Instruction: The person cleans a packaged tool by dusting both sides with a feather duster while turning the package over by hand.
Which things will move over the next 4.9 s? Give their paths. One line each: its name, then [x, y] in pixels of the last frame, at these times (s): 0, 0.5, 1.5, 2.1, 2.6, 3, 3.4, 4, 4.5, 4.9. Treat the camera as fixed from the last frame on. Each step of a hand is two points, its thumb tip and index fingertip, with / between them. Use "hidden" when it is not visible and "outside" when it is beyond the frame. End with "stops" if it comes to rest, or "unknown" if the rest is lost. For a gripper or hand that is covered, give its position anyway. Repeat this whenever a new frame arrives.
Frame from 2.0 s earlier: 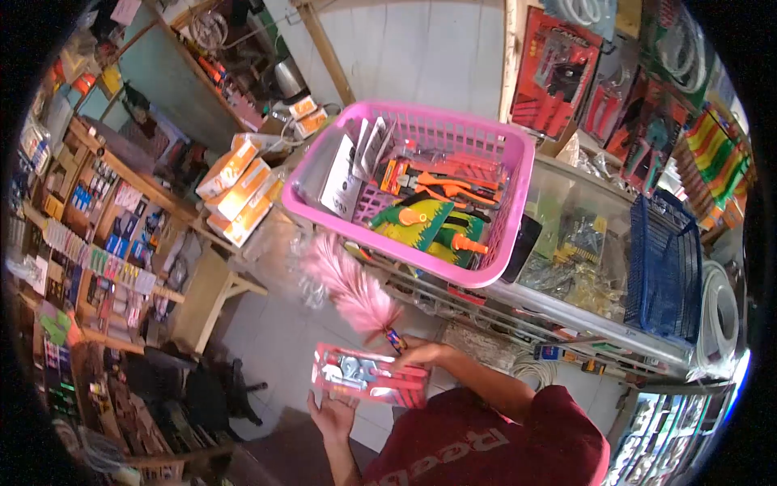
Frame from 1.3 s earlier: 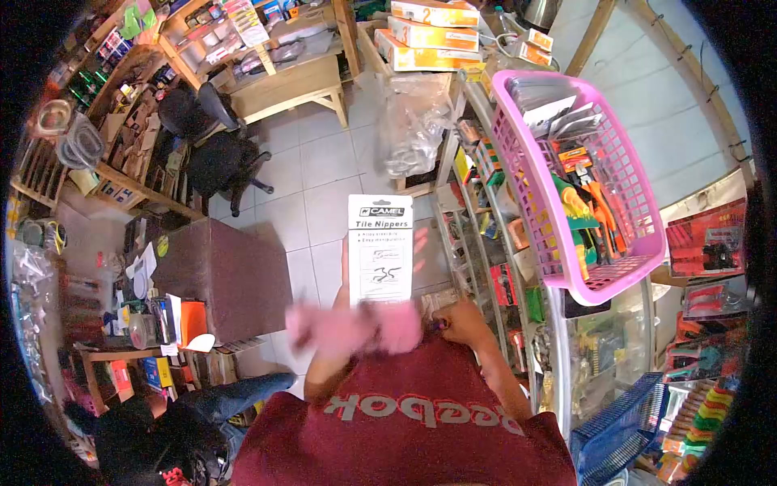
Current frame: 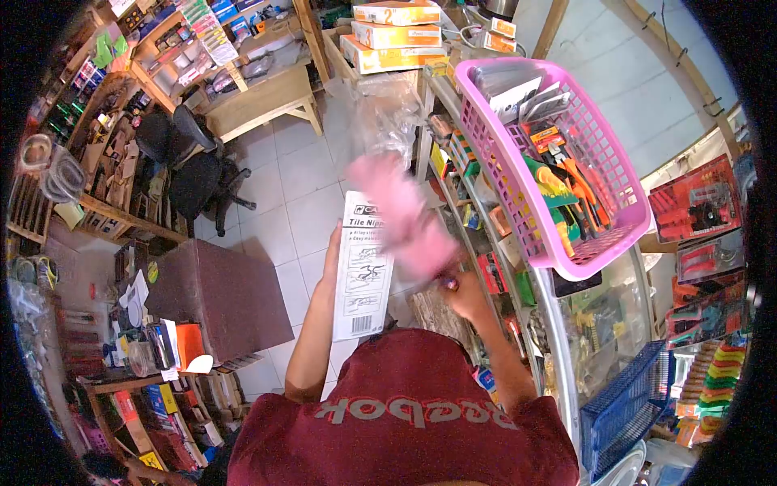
pink feather duster: [404, 221] [428, 213] [411, 236] [414, 235] [385, 266] [429, 270] [436, 325] [483, 297] [646, 356] [671, 375]
red tile nippers package: [365, 267] [369, 253] [359, 246] [355, 270] [371, 239] [401, 247] [424, 283] [422, 280] [537, 364] [574, 349]
left hand: [338, 220]/[377, 216] [334, 216]/[376, 204] [310, 217]/[354, 194] [359, 213]/[393, 217] [370, 190]/[403, 191] [399, 199]/[437, 215] [418, 251]/[446, 264] [443, 218]/[467, 231] [578, 336]/[583, 305] [603, 335]/[602, 293]
right hand: [441, 284]/[444, 280] [441, 287]/[450, 292] [433, 302]/[440, 299] [456, 296]/[460, 294] [443, 304]/[446, 300] [455, 323]/[456, 318] [475, 346]/[476, 342] [468, 351]/[468, 344] [514, 387]/[529, 366] [559, 380]/[567, 379]

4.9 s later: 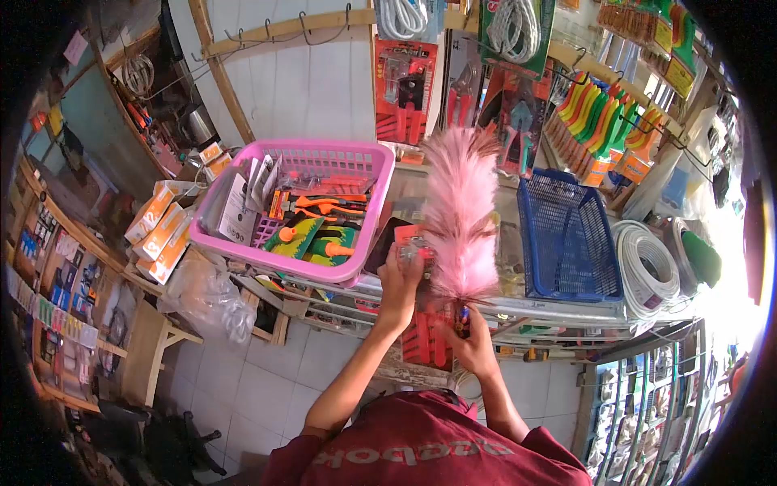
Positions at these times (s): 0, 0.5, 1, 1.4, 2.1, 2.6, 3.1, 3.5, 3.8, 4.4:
red tile nippers package: [422, 298] [429, 302] [427, 271] [455, 183] [416, 128] [420, 142] [425, 147] [430, 152] [431, 152] [413, 103]
left hand: [427, 263]/[397, 243] [430, 259]/[436, 263] [419, 238]/[398, 216] [410, 231]/[400, 210] [413, 248]/[398, 213] [429, 252]/[417, 221] [428, 262]/[424, 210] [411, 226]/[435, 201] [417, 223]/[431, 193] [436, 257]/[444, 246]
right hand: [440, 326]/[449, 316] [479, 266]/[470, 267] [440, 258]/[439, 255] [480, 191]/[477, 176] [442, 130]/[441, 110] [451, 135]/[452, 113] [460, 132]/[472, 103] [464, 117]/[471, 87] [465, 117]/[472, 89] [443, 143]/[455, 114]

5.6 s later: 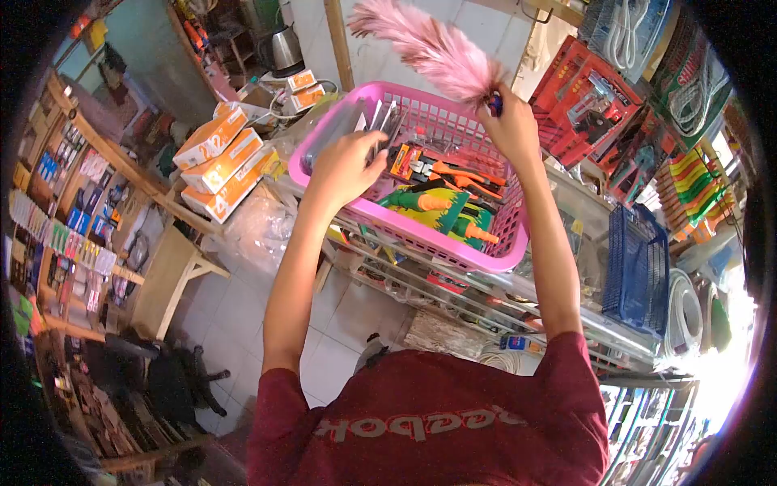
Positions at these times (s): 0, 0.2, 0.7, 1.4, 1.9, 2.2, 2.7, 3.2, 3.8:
pink feather duster: [435, 55] [447, 60] [444, 65] [444, 60] [461, 56] [502, 41] [529, 143] [410, 335] [351, 346]
red tile nippers package: [459, 153] [459, 153] [459, 153] [462, 159] [470, 140] [453, 126] [251, 387] [257, 439] [258, 425]
left hand: [386, 153]/[386, 139] [441, 145]/[457, 131] [435, 159]/[447, 137] [421, 153]/[426, 139] [436, 136]/[452, 99] [400, 137]/[438, 78] [259, 409]/[285, 358] [290, 446]/[268, 441] [296, 444]/[270, 435]
right hand: [482, 107]/[493, 92] [490, 112]/[499, 98] [490, 118]/[497, 104] [491, 116]/[499, 104] [494, 109]/[502, 100] [525, 104]/[530, 100] [496, 269]/[483, 277] [381, 373]/[385, 373] [380, 327]/[373, 311]

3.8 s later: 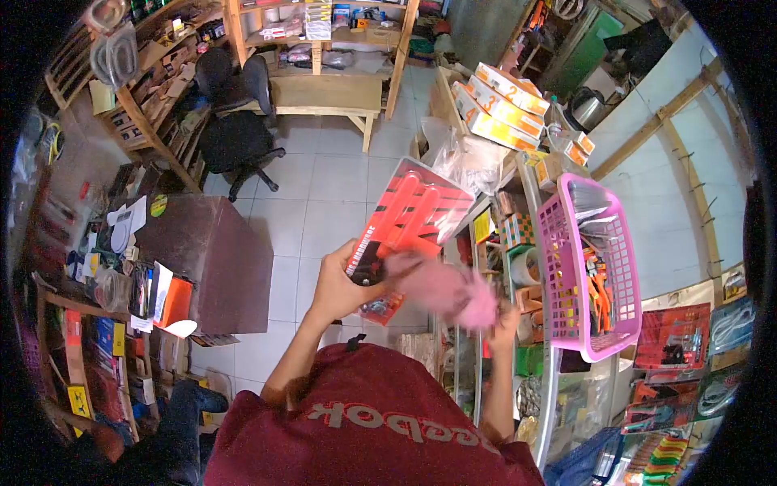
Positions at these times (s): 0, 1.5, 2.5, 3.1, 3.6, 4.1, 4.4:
pink feather duster: [447, 289] [507, 270] [524, 281] [470, 302] [471, 284] [495, 282] [478, 301]
red tile nippers package: [404, 237] [449, 278] [451, 275] [426, 276] [407, 276] [421, 273] [439, 281]
left hand: [391, 283]/[381, 253] [412, 307]/[395, 295] [415, 304]/[396, 291] [409, 310]/[391, 293] [386, 304]/[377, 289] [395, 301]/[387, 284] [415, 307]/[409, 283]
right hand: [487, 303]/[496, 291] [509, 326]/[521, 310] [493, 326]/[502, 315] [477, 340]/[492, 329] [459, 332]/[467, 329] [461, 329]/[470, 322] [456, 341]/[457, 343]

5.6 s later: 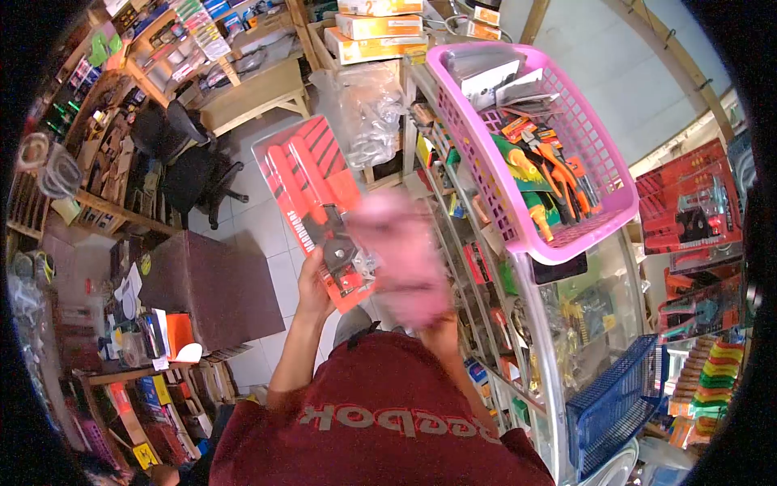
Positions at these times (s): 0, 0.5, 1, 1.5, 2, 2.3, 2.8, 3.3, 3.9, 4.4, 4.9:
pink feather duster: [403, 258] [363, 250] [320, 196] [248, 244] [253, 233] [305, 206] [207, 221] [222, 206] [229, 174] [215, 176] [242, 142]
red tile nippers package: [318, 213] [286, 210] [262, 260] [235, 251] [229, 232] [218, 213] [217, 205] [227, 178] [242, 133] [223, 125] [196, 133]
left hand: [312, 248]/[343, 230] [276, 237]/[306, 220] [233, 243]/[257, 232] [205, 247]/[223, 233] [197, 233]/[219, 220] [188, 225]/[206, 213] [190, 218]/[207, 211] [199, 190]/[216, 183] [217, 143]/[234, 137] [200, 141]/[214, 131] [175, 150]/[186, 138]
right hand: [419, 313]/[425, 304] [404, 300]/[411, 283] [347, 277]/[346, 258] [307, 285]/[307, 273] [310, 262]/[310, 246] [331, 257]/[340, 249] [261, 257]/[266, 247] [269, 228]/[275, 223] [276, 191]/[281, 187] [266, 167]/[271, 166] [249, 148]/[258, 147]

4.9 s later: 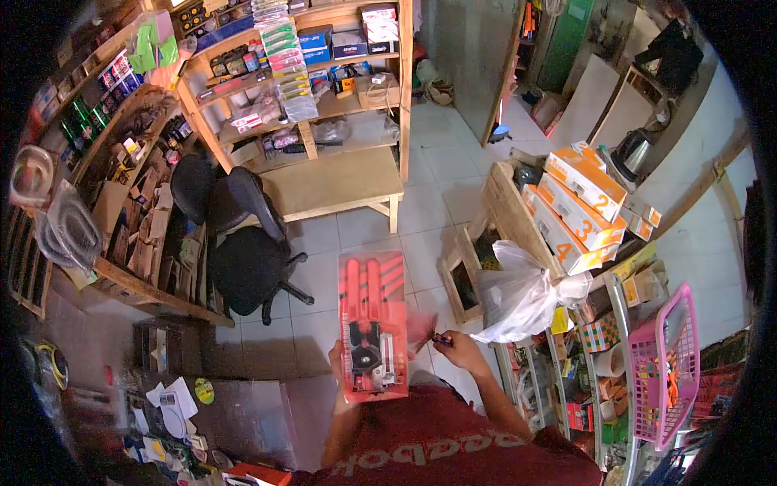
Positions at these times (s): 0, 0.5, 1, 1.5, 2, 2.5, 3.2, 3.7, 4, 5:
pink feather duster: [419, 328] [410, 328] [465, 349] [519, 325] [565, 410] [573, 438] [540, 442] [533, 447] [600, 437] [448, 416]
red tile nippers package: [373, 326] [375, 294] [427, 319] [450, 337] [542, 404] [569, 449] [568, 446] [567, 448] [563, 454] [453, 358]
left hand: [327, 340]/[352, 329] [340, 296]/[359, 297] [392, 300]/[413, 314] [427, 323]/[465, 334] [515, 406]/[545, 404] [560, 446]/[573, 444] [557, 453]/[566, 441] [557, 463]/[562, 438] [551, 483]/[567, 431] [449, 415]/[474, 397]
right hand: [437, 345]/[444, 341] [417, 351]/[424, 349] [456, 381]/[463, 382] [485, 385]/[493, 382] [517, 451]/[517, 448] [541, 474]/[542, 472] [546, 472]/[545, 471] [531, 479]/[533, 476] [537, 482]/[536, 483] [462, 484]/[464, 472]

